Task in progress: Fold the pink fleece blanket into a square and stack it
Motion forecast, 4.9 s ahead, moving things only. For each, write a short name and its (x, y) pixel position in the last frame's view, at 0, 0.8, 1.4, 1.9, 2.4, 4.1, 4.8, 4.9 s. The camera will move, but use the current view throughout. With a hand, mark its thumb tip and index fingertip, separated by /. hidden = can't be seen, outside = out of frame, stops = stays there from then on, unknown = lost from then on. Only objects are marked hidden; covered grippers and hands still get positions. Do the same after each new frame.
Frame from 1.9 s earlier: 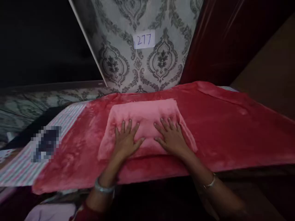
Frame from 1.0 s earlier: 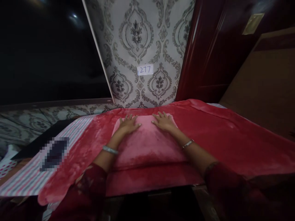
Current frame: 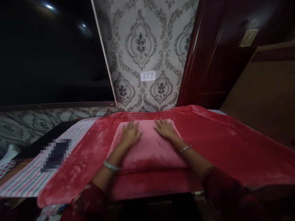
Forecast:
left hand: (141, 132)/(138, 124) (154, 164)/(154, 151) (129, 150)/(126, 140) (129, 150)/(126, 141) (128, 148)/(125, 140) (111, 159)/(111, 159) (115, 158)/(111, 165) (114, 160)/(110, 167)
right hand: (153, 126)/(155, 120) (143, 133)/(141, 127) (155, 150)/(154, 138) (155, 149)/(155, 137) (176, 148)/(177, 138) (188, 160)/(190, 159) (193, 158)/(196, 161) (193, 159)/(196, 162)

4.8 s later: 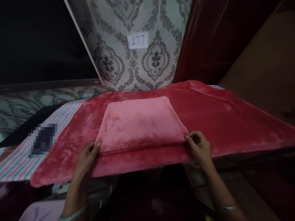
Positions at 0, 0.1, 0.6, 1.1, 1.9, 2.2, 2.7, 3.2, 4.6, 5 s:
left hand: (102, 142)/(101, 147) (102, 143)/(100, 149) (130, 132)/(124, 119) (133, 137)/(127, 123) (146, 141)/(141, 127) (148, 144)/(143, 129) (138, 130)/(137, 120) (136, 111)/(131, 105) (110, 123)/(108, 115) (107, 127)/(106, 120)
right hand: (184, 135)/(187, 137) (184, 136)/(187, 138) (146, 134)/(143, 122) (146, 138)/(144, 125) (149, 119)/(147, 110) (150, 121)/(149, 112) (149, 115)/(149, 106) (147, 108)/(148, 102) (167, 115)/(165, 108) (170, 119)/(170, 110)

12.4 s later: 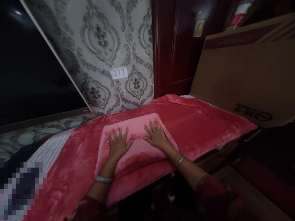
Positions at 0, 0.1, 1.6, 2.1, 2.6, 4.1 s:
left hand: (132, 141)/(126, 131) (132, 140)/(126, 130) (119, 144)/(116, 134) (103, 149)/(97, 146) (100, 171)/(99, 150) (112, 129)/(110, 125)
right hand: (144, 138)/(145, 127) (143, 137)/(144, 127) (154, 135)/(152, 126) (164, 137)/(166, 126) (172, 147)/(169, 130) (144, 122)/(146, 115)

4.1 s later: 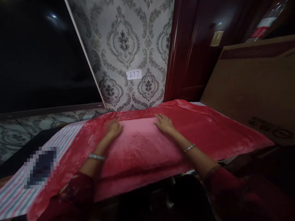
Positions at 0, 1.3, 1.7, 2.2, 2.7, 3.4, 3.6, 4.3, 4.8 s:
left hand: (123, 125)/(121, 121) (133, 132)/(130, 125) (123, 143)/(122, 136) (123, 145)/(121, 138) (131, 152)/(127, 140) (127, 152)/(125, 142) (125, 150)/(125, 140) (127, 150)/(125, 140) (133, 129)/(131, 123)
right hand: (154, 122)/(155, 116) (185, 149)/(182, 150) (182, 159)/(183, 159) (187, 159)/(187, 161) (153, 150)/(150, 138) (145, 150)/(143, 139) (132, 150)/(129, 140) (167, 148)/(165, 140) (143, 130)/(143, 123)

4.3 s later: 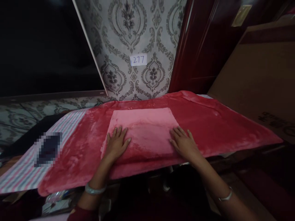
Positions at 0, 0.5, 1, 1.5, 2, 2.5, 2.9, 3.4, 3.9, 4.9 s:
left hand: (128, 137)/(127, 128) (135, 118)/(133, 112) (135, 119)/(133, 113) (131, 130)/(129, 122) (129, 138)/(128, 129) (162, 164)/(161, 147) (130, 142)/(127, 131) (131, 145)/(127, 134) (128, 128)/(130, 125) (130, 115)/(128, 111)
right hand: (168, 138)/(167, 130) (145, 119)/(145, 112) (158, 117)/(159, 112) (142, 136)/(141, 127) (167, 144)/(167, 133) (172, 144)/(169, 135) (147, 147)/(143, 136) (137, 143)/(134, 132) (151, 115)/(152, 109) (158, 113)/(159, 111)

